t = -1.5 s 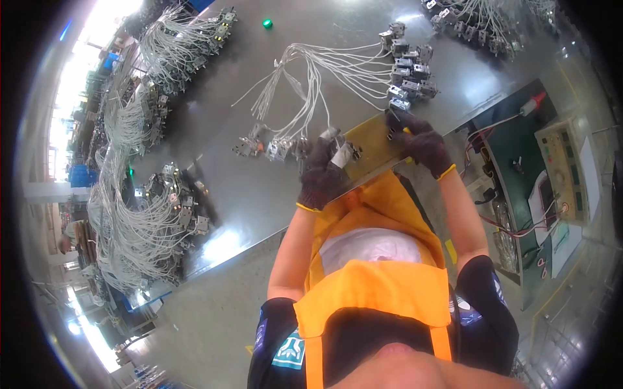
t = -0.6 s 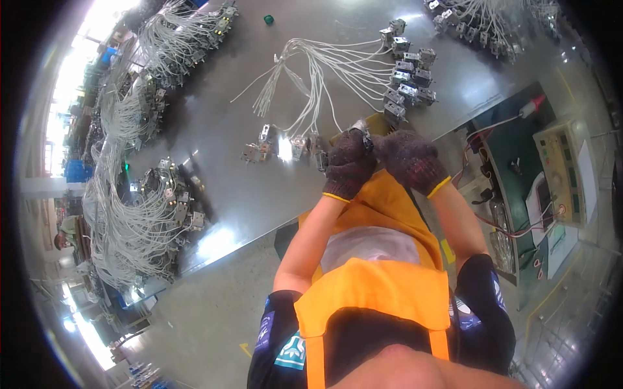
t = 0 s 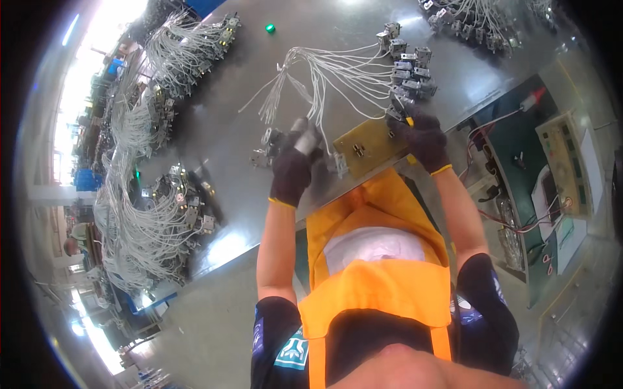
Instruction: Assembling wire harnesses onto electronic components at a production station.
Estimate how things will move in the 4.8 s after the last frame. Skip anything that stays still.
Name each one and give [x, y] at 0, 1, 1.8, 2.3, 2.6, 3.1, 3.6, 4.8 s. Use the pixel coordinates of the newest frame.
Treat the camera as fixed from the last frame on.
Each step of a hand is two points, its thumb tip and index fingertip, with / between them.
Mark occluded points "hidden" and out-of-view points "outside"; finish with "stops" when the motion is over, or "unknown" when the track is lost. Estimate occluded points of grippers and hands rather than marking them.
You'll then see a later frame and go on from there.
tied bundle of white wires with metal components: [336, 92] [339, 88] [337, 90] [332, 85] [333, 79] [333, 86] stops
small yellow-handled screwdriver: [407, 118] [400, 128] [381, 146] [369, 156] [380, 146] [398, 130] hidden [400, 154]
left hand: [311, 134]/[313, 127] [361, 150]/[350, 131] [372, 151]/[363, 130] [316, 155]/[314, 135] [342, 138]/[338, 115] [343, 147]/[338, 133] [370, 147]/[350, 129] [368, 154]/[363, 131]
right hand: [387, 121]/[388, 105] [394, 136]/[387, 123] [380, 154]/[382, 149] [350, 167]/[343, 153] [329, 171]/[323, 158] [393, 140]/[377, 121] [382, 135]/[375, 116] [389, 157]/[385, 137]

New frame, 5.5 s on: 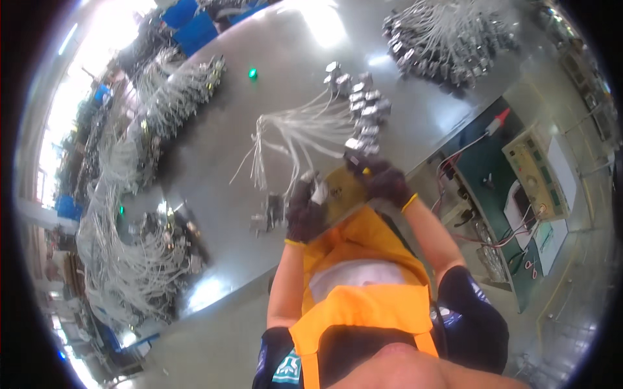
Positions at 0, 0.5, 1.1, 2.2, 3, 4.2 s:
small yellow-handled screwdriver: [365, 170] [364, 170] hidden [361, 170] [359, 183] [352, 198]
left hand: [323, 190]/[317, 176] [347, 188]/[329, 172] [353, 189]/[345, 171] [333, 194]/[326, 174] [343, 193]/[329, 173] [312, 192]/[300, 172]
right hand: [357, 176]/[349, 161] [369, 178]/[361, 156] [360, 191]/[360, 186] [356, 177]/[348, 157] [361, 190]/[355, 179] [342, 210]/[336, 202]

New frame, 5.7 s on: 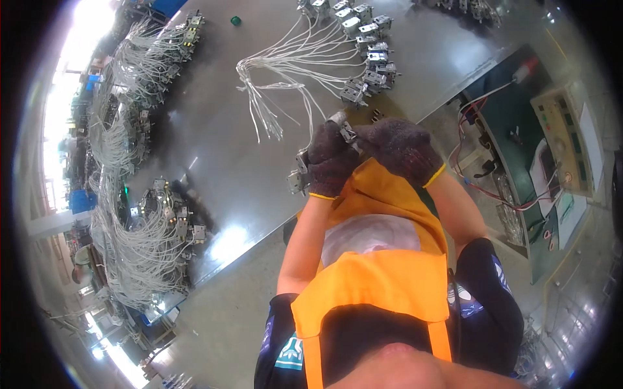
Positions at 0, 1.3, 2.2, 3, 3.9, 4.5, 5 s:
small yellow-handled screwdriver: hidden hidden hidden hidden [352, 166] [356, 133] [370, 122]
left hand: [364, 140]/[346, 117] [345, 147]/[315, 124] [356, 138]/[332, 119] [362, 128]/[354, 119] [324, 174]/[308, 164] [338, 146]/[320, 123] [357, 137]/[344, 120]
right hand: [359, 144]/[354, 135] [344, 156]/[336, 134] [361, 146]/[355, 130] [369, 138]/[369, 134] [347, 174]/[336, 153] [351, 143]/[341, 131] [369, 134]/[367, 124]

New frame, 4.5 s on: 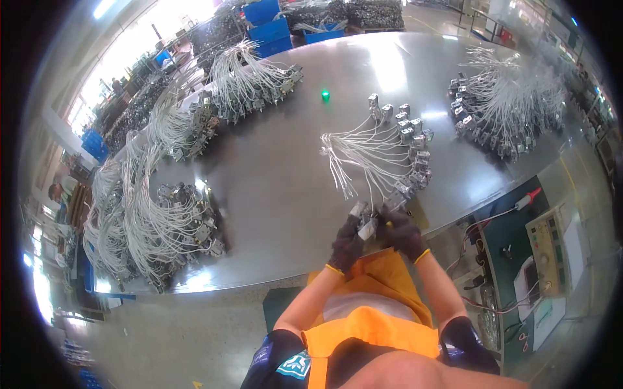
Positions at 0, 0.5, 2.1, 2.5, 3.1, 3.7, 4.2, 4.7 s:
tied bundle of white wires with metal components: [372, 158] [378, 149] [390, 151] [415, 154] [368, 150] [353, 166] [361, 171] [362, 153]
small yellow-handled screwdriver: [387, 224] [403, 217] hidden hidden [511, 227] stops
left hand: [372, 228]/[364, 207] [388, 227]/[384, 210] [393, 228]/[390, 211] [376, 155]/[380, 129] [318, 135]/[314, 130] [321, 127]/[322, 120] [364, 119]/[372, 112] [381, 199]/[398, 168]
right hand: [379, 231]/[374, 220] [399, 226]/[397, 220] [399, 240]/[401, 235] [497, 245]/[500, 245] [498, 258]/[501, 256] [521, 234]/[520, 233] [428, 189]/[428, 175] [433, 189]/[429, 175]

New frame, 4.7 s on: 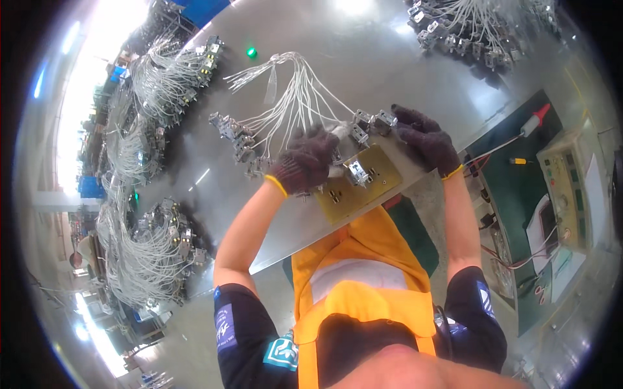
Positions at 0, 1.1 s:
left hand: [334, 162]/[341, 119] [367, 135]/[350, 110]
right hand: [400, 130]/[394, 110] [384, 125]/[381, 113]

